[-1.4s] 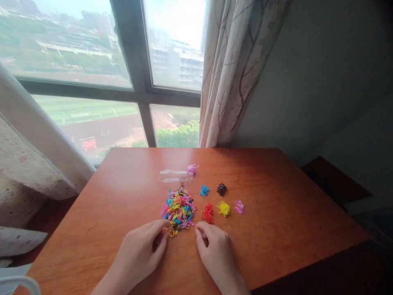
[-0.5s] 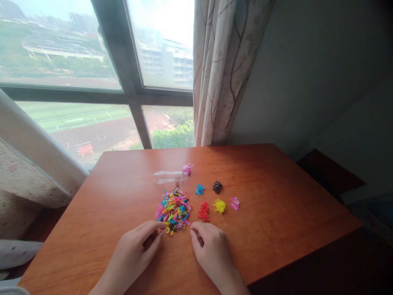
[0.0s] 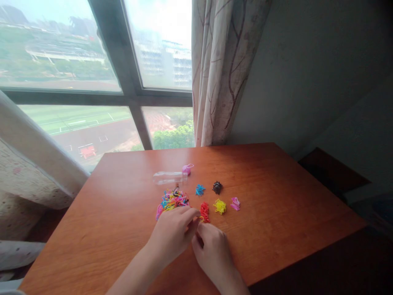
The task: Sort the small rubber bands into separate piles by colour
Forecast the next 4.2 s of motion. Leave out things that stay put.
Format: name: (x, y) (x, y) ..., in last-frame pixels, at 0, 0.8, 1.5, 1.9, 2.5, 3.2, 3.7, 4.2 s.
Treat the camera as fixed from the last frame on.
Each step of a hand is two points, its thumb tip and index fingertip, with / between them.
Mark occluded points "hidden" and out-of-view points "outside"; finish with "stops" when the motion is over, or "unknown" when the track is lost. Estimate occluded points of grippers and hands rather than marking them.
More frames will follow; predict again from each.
yellow rubber band: (201, 220) (214, 204) hidden hidden hidden hidden hidden hidden
yellow rubber band: hidden hidden hidden hidden (175, 231) (196, 224) (223, 209) hidden
left hand: (194, 219)/(197, 223) (209, 206)/(210, 205) (159, 233)/(163, 230) (162, 233)/(166, 232) stops
right hand: (198, 234)/(194, 238) (198, 234)/(193, 237) (196, 234)/(191, 238) (189, 230)/(185, 232) (181, 232)/(178, 235) (201, 225)/(199, 228) (228, 215)/(227, 214) (227, 212)/(227, 212)

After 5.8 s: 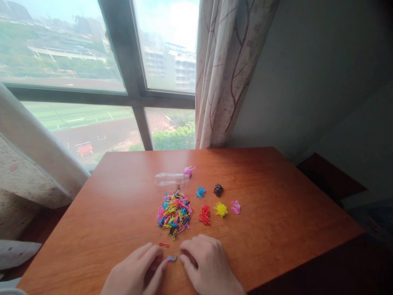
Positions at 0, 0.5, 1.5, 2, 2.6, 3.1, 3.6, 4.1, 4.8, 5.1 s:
pink rubber band: (166, 261) (168, 260) (175, 238) (175, 238) (175, 238) (175, 238) (175, 238) (175, 238) (177, 240) (178, 240)
blue rubber band: (173, 258) (171, 262) (175, 243) stops
red rubber band: (164, 244) (164, 244) (166, 233) (161, 225) (201, 211) hidden hidden hidden hidden hidden
left hand: (164, 262)/(160, 271) (166, 260)/(165, 268) (161, 237)/(168, 235) (158, 228)/(160, 232) (196, 212)/(197, 216) (167, 233)/(169, 237) (171, 245)/(172, 251) (171, 247)/(176, 249) (169, 243)/(175, 246) (166, 244)/(171, 245)
right hand: (187, 257)/(183, 257) (186, 258)/(183, 258) (187, 246)/(183, 250) (187, 246)/(181, 248) (189, 247)/(185, 251) (187, 246)/(181, 249) (187, 245)/(182, 249) (189, 245)/(184, 250) (185, 245)/(178, 239) (182, 244)/(179, 245)

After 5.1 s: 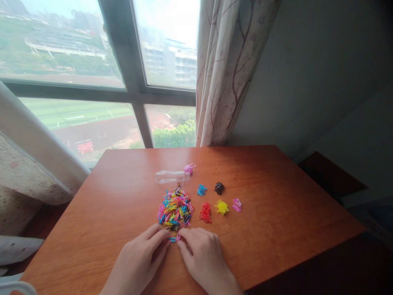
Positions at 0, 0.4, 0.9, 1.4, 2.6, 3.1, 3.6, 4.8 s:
pink rubber band: (179, 238) (183, 238) (237, 206) hidden hidden hidden hidden hidden
blue rubber band: (173, 239) (172, 241) (173, 241) (173, 239) (199, 189) (194, 193) (198, 191) hidden
left hand: (167, 241)/(172, 242) (167, 243)/(172, 243) (167, 241)/(171, 242) (166, 241)/(170, 242) (195, 187)/(195, 188) (188, 191)/(188, 191) (191, 190)/(192, 192) (176, 211)/(178, 210)
right hand: (183, 241)/(180, 242) (189, 239)/(184, 243) (241, 209)/(237, 204) (235, 216)/(230, 211) (186, 252)/(178, 252) (186, 251)/(178, 253) (186, 251)/(178, 253) (192, 241)/(183, 242)

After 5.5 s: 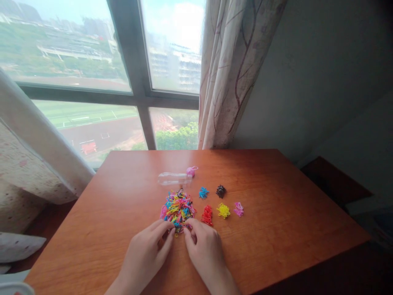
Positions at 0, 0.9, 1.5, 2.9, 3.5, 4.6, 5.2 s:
red rubber band: (184, 225) (209, 219) hidden hidden hidden hidden hidden
black rubber band: hidden hidden hidden hidden (173, 235) (176, 227) (220, 186)
left hand: (172, 231)/(175, 232) (172, 232)/(175, 234) (171, 231)/(175, 231) (170, 233)/(173, 234) (169, 241)/(172, 241) (172, 229)/(174, 233) (216, 188)/(215, 187)
right hand: (189, 229)/(185, 227) (214, 221)/(209, 221) (200, 231)/(194, 231) (194, 238)/(188, 242) (194, 238)/(189, 243) (191, 240)/(185, 234) (191, 238)/(186, 241)

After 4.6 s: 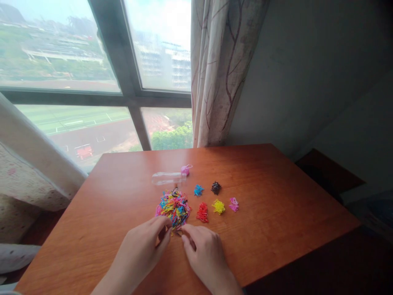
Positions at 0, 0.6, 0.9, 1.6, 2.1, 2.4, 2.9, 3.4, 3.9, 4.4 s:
black rubber band: (171, 226) (215, 184) (215, 183) hidden hidden hidden hidden hidden hidden hidden
black rubber band: hidden hidden hidden (180, 235) (195, 218) (221, 188) (220, 186) hidden hidden hidden
left hand: (168, 229)/(170, 232) (211, 186)/(210, 184) (213, 186)/(211, 180) (177, 219)/(178, 224) (168, 229)/(170, 232) (169, 229)/(171, 234) (168, 230)/(171, 234) (167, 230)/(170, 232) (169, 230)/(170, 229) (167, 226)/(169, 222)
right hand: (187, 238)/(181, 232) (188, 237)/(183, 240) (189, 239)/(184, 242) (188, 237)/(184, 243) (202, 220)/(199, 225) (226, 189)/(224, 192) (224, 186)/(222, 188) (204, 214)/(201, 217) (190, 237)/(187, 244) (190, 236)/(187, 244)

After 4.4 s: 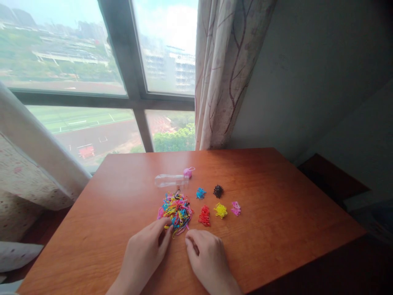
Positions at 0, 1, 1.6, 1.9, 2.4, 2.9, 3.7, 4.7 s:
blue rubber band: (171, 225) (197, 198) (196, 195) hidden hidden hidden hidden hidden
pink rubber band: hidden hidden hidden hidden (181, 231) (180, 232) (181, 233) (235, 210)
left hand: (169, 228)/(171, 224) (192, 199)/(192, 202) (191, 199)/(191, 201) (179, 225)/(178, 233) (167, 232)/(168, 235) (167, 229)/(167, 231) (168, 231)/(169, 235) (169, 232)/(169, 238)
right hand: (192, 240)/(189, 247) (192, 242)/(187, 246) (192, 242)/(186, 246) (191, 240)/(187, 245) (189, 236)/(184, 231) (186, 236)/(182, 234) (189, 238)/(184, 241) (240, 211)/(238, 210)

